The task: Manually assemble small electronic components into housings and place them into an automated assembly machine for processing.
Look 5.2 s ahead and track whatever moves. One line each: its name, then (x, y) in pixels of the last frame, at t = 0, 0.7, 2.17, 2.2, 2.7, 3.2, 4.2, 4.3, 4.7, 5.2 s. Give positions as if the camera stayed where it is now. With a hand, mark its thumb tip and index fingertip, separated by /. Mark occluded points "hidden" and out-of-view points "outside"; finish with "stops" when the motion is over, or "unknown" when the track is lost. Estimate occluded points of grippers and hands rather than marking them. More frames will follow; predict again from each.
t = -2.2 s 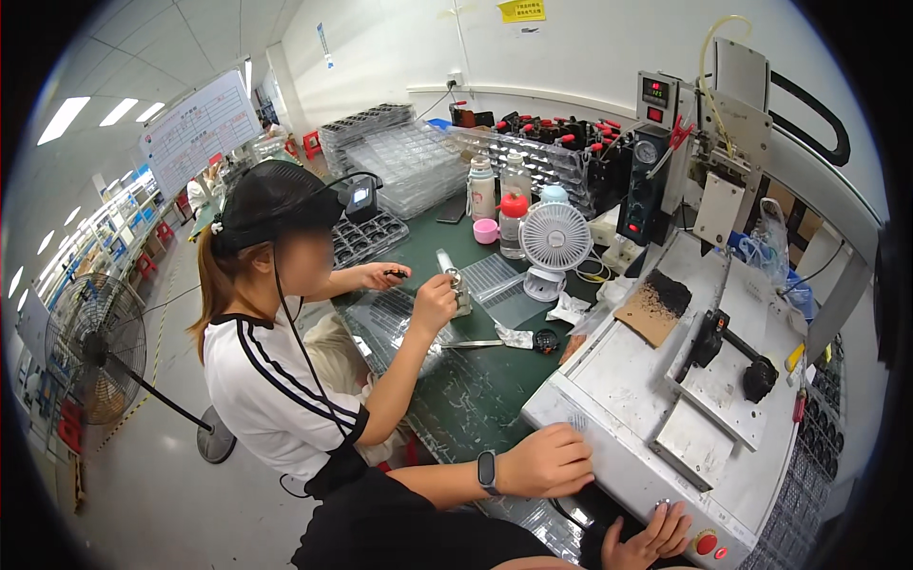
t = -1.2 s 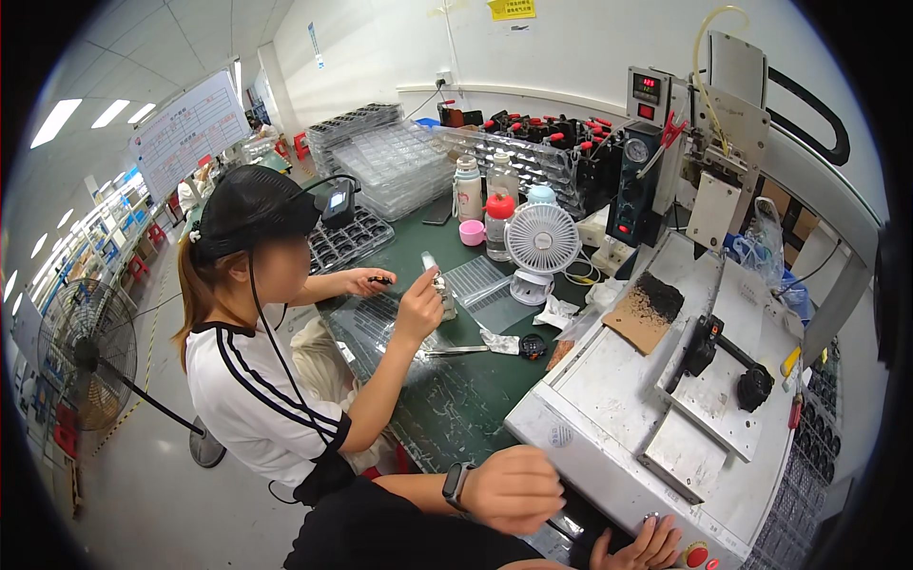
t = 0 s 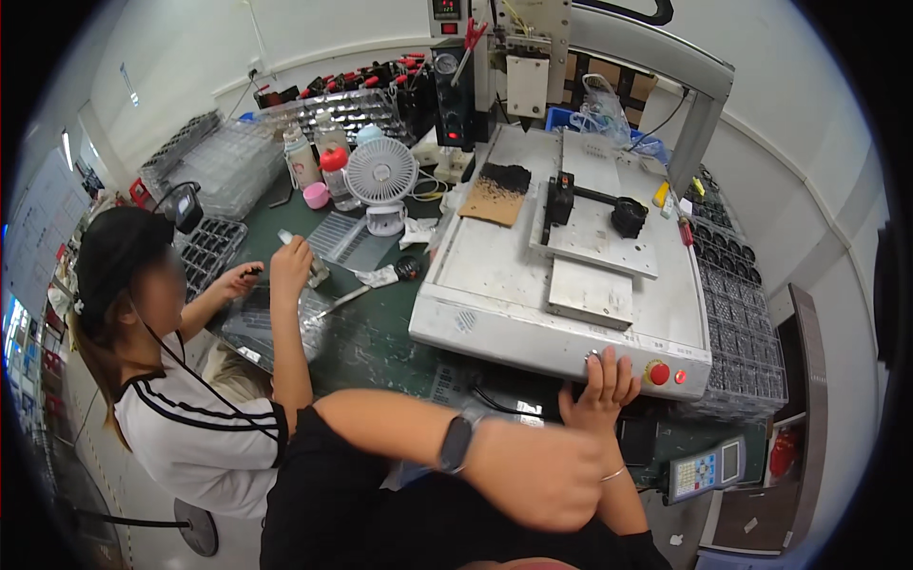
black watch case with orange button: (629, 214) (629, 214) (629, 214) (629, 214) (629, 214) (629, 214) (629, 214) (629, 214) (629, 214) (613, 185)
cardboard piece with black residue: (496, 194) (496, 194) (493, 180) (496, 181) (506, 186) (511, 176) (487, 191) stops
left hand: (571, 498)/(576, 482) (596, 226)/(578, 178) (515, 191)/(501, 177) (510, 196)/(493, 181) (520, 212)/(481, 179) (532, 200)/(488, 178) (546, 194)/(555, 177) (544, 196)/(564, 181) (562, 219)/(582, 202) (574, 259)/(580, 239)
right hand: (576, 383)/(594, 358) (568, 383)/(597, 363) (572, 396)/(591, 368) (571, 397)/(590, 370) (579, 394)/(598, 366) (577, 394)/(598, 367) (678, 426)/(684, 385) (682, 421)/(684, 385) (644, 250)/(646, 211) (611, 188)/(620, 163)

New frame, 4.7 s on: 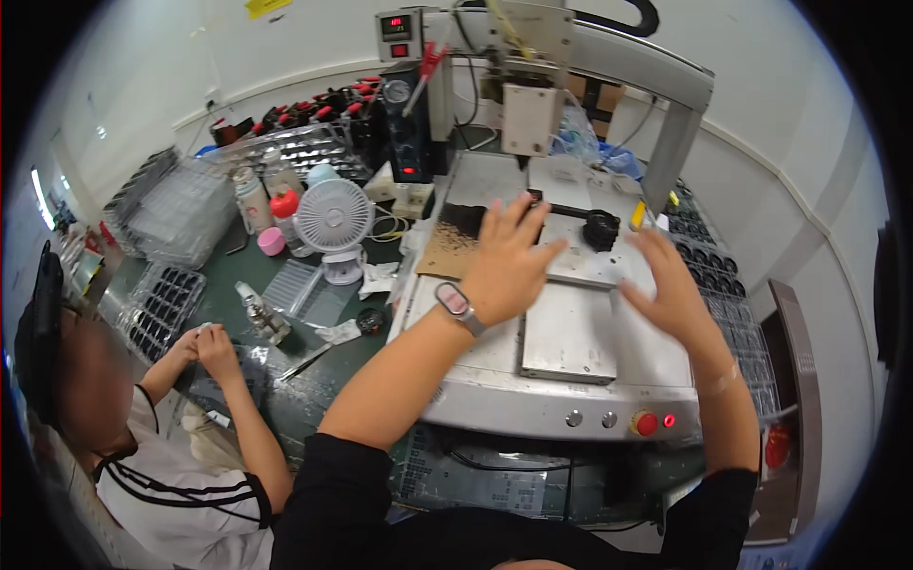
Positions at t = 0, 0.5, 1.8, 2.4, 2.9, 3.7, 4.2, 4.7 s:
black watch case with orange button: (523, 230) (523, 230) (523, 230) (523, 230) (525, 227) (528, 222) (528, 207) (519, 198)
black watch case with orange button: (602, 227) (588, 215) (584, 239) (597, 279) (604, 259) (576, 256) (558, 270) (549, 271)
left hand: (535, 264)/(556, 243) (549, 305)/(554, 281) (523, 215)/(560, 225) (505, 212)/(582, 211) (500, 191)/(569, 204) (532, 235)/(509, 220) (536, 220)/(523, 225) (523, 218)/(510, 216)
right hand: (626, 290)/(628, 246) (585, 217)/(593, 189) (561, 271)/(570, 218) (599, 301)/(584, 267) (603, 278)/(581, 247) (573, 221)/(563, 219) (547, 274)/(542, 235) (556, 285)/(558, 245)

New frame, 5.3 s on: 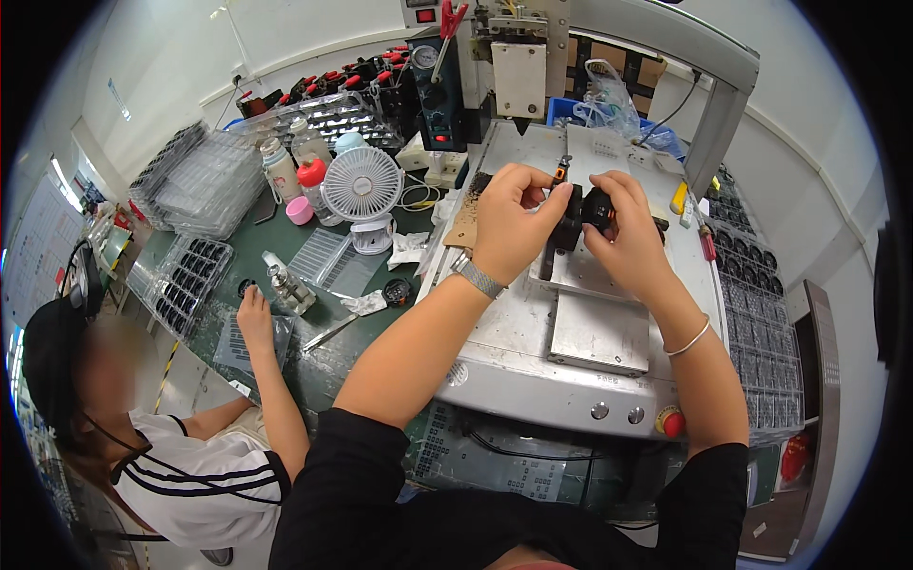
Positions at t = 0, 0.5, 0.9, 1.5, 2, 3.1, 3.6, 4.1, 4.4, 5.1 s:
black watch case with orange button: (561, 172) (555, 172) (563, 165) (560, 172) hidden (338, 376) stops
black watch case with orange button: (598, 209) (572, 197) (571, 208) (571, 210) (568, 205) hidden (568, 204) stops
cardboard piece with black residue: (468, 215) (468, 215) (468, 215) (468, 215) (468, 215) (468, 215) (468, 215) (468, 215) (468, 215) (494, 202)
left hand: (567, 191)/(553, 191) (561, 184)/(551, 190) (546, 160)/(548, 168) (542, 154)/(542, 166) (402, 257)/(381, 258) (589, 238)/(572, 184) (589, 255)/(576, 187) (584, 262)/(573, 188) (584, 257)/(574, 184) (518, 216)/(482, 177)
right hand: (596, 230)/(594, 177) (587, 196)/(583, 170) (582, 196)/(585, 160) (583, 195)/(585, 163) (575, 202)/(576, 173) (579, 485)/(596, 425) (566, 435)/(589, 406) (562, 424)/(587, 404) unknown

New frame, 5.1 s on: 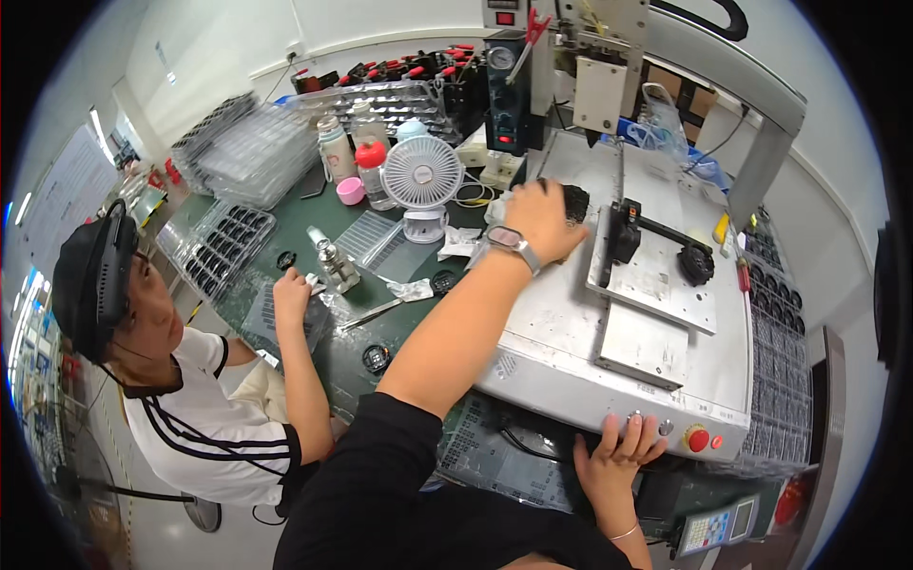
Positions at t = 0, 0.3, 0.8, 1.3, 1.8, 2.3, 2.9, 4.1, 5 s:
black round watch case: (696, 262) (696, 262) (696, 262) (696, 262) (696, 262) (696, 262) (696, 262) (646, 250) (647, 264)
cardboard piece with black residue: (564, 209) (562, 211) (568, 211) (573, 213) (579, 197) (583, 168) (567, 214) (555, 222) (555, 222)
left hand: (580, 227)/(550, 184) (573, 247)/(534, 198) (581, 239)/(559, 210) (588, 236)/(543, 191) (592, 227)/(541, 181) (578, 187)/(545, 184) (573, 236)/(544, 201) (638, 251)/(630, 239) (652, 246)/(659, 258)
right hand: (588, 438)/(616, 416) (589, 440)/(614, 420) (590, 439)/(620, 415) (592, 440)/(625, 414) (586, 440)/(611, 417) (690, 478)/(726, 448) (720, 383)/(736, 355) (641, 266)/(659, 220) (633, 272)/(648, 232)

